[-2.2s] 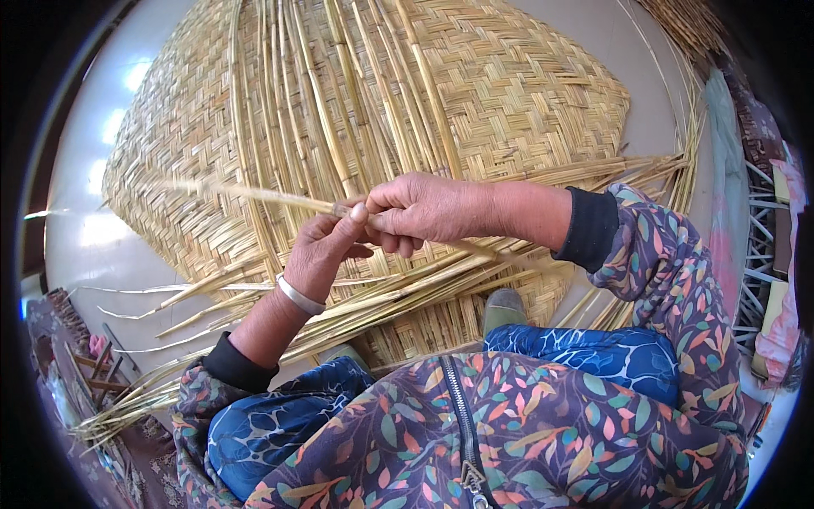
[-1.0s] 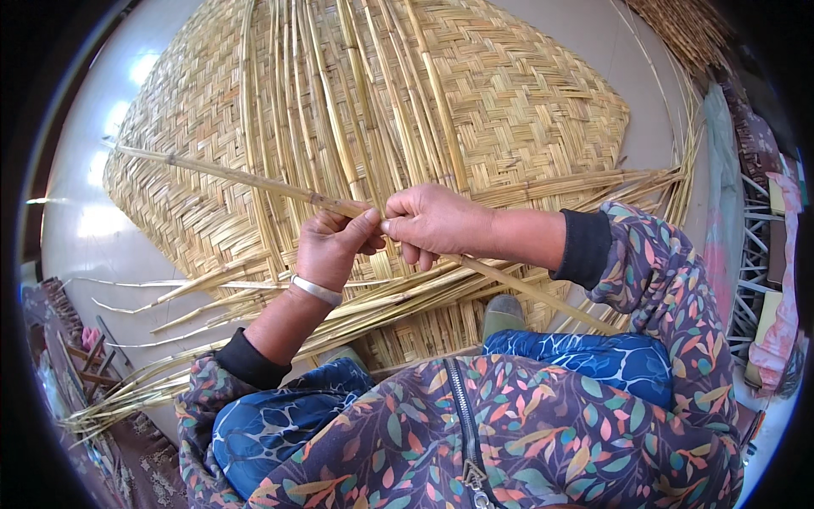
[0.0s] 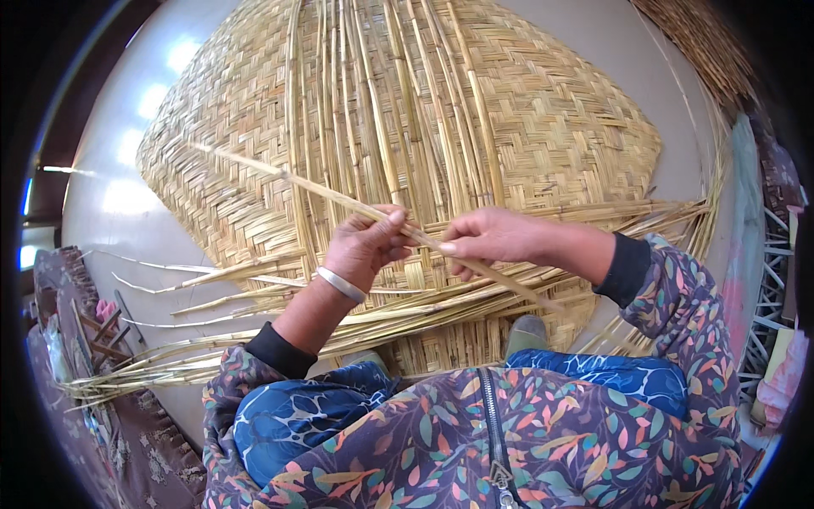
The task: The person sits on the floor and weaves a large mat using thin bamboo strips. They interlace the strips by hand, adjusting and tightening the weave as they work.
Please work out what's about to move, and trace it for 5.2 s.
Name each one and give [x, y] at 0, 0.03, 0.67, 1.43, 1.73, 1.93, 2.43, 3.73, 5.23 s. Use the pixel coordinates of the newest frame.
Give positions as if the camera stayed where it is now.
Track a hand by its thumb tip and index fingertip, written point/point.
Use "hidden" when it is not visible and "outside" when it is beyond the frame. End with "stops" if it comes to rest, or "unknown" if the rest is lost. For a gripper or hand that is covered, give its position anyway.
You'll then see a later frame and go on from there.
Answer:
long thin bamboo strip: [388, 223] [388, 221] [388, 228] [376, 226] [367, 241] [369, 249] [413, 258] [446, 247] [446, 247]
flat bamboo strip: hidden hidden hidden hidden hidden hidden hidden [523, 235] [559, 238]
left hand: [395, 213]/[402, 211] [399, 215]/[406, 213] [388, 215]/[393, 212] [348, 209]/[348, 205] [327, 226]/[329, 225] [294, 244]/[296, 247] [351, 326]/[346, 320] [293, 245]/[269, 249] [491, 263]/[479, 265]
right hand: [444, 245]/[450, 257] [436, 244]/[444, 256] [423, 247]/[441, 263] [444, 261]/[462, 274] [455, 261]/[467, 266] [469, 254]/[476, 250] [495, 272]/[492, 259] [531, 238]/[544, 238] [538, 241]/[524, 244]

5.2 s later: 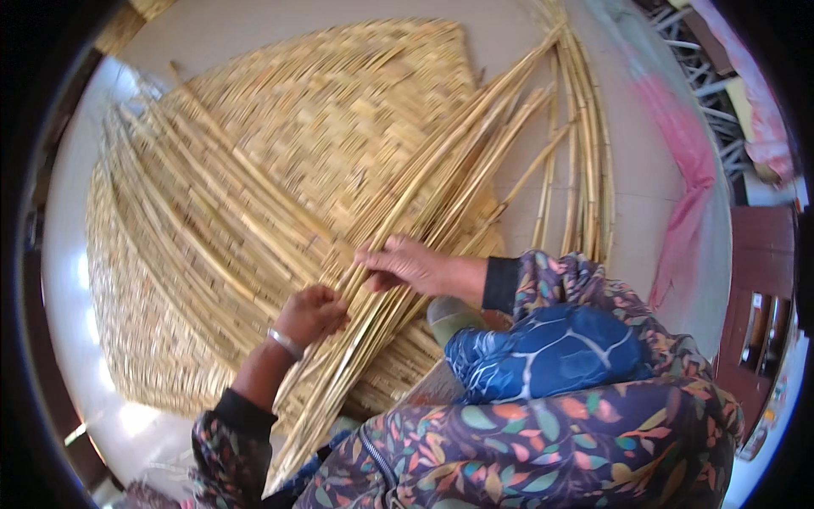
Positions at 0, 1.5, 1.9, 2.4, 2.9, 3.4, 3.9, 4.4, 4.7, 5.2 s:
flat bamboo strip: [388, 227] [376, 208] [377, 216] [396, 196] [416, 172] [408, 181] [377, 176] [372, 199] [398, 151] [404, 167]
left hand: [344, 302]/[341, 308] [350, 276]/[353, 291] [355, 283]/[361, 291] [350, 301]/[351, 312] [320, 325]/[324, 335] [321, 298]/[324, 308] [296, 295]/[300, 297] [251, 293]/[254, 294] [295, 264]/[286, 259] [283, 254]/[272, 256]
right hand: [360, 255]/[358, 263] [349, 243]/[348, 244] [346, 269]/[344, 268] [374, 218]/[372, 216] [421, 150]/[419, 151] [370, 213]/[388, 217] [327, 254]/[336, 238] [314, 277]/[321, 270] [316, 213]/[321, 207] [314, 214]/[320, 212]

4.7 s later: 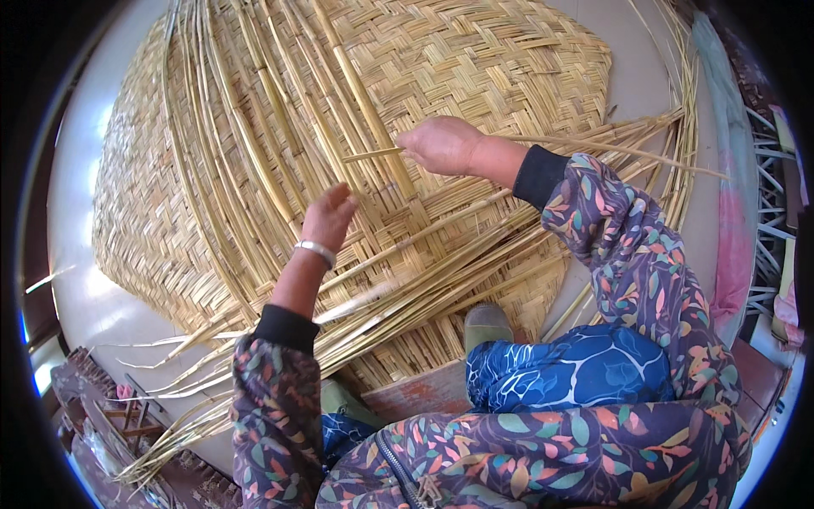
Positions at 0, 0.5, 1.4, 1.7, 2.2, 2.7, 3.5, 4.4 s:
flat bamboo strip: [521, 140] [517, 157] [517, 167] [514, 167] [509, 165] [535, 158] [535, 157] [506, 171]
left hand: [356, 198]/[344, 187] [341, 181]/[327, 177] [368, 169]/[359, 170] [367, 174]/[362, 178] [344, 186]/[343, 177] [360, 217]/[352, 220] [343, 230]/[340, 232] [344, 236]/[338, 233]
right hand: [409, 155]/[415, 153] [403, 155]/[408, 157] [409, 150]/[419, 161] [407, 154]/[414, 165] [397, 180]/[412, 185] [418, 194]/[434, 197] [403, 208]/[412, 198] [418, 194]/[422, 187]

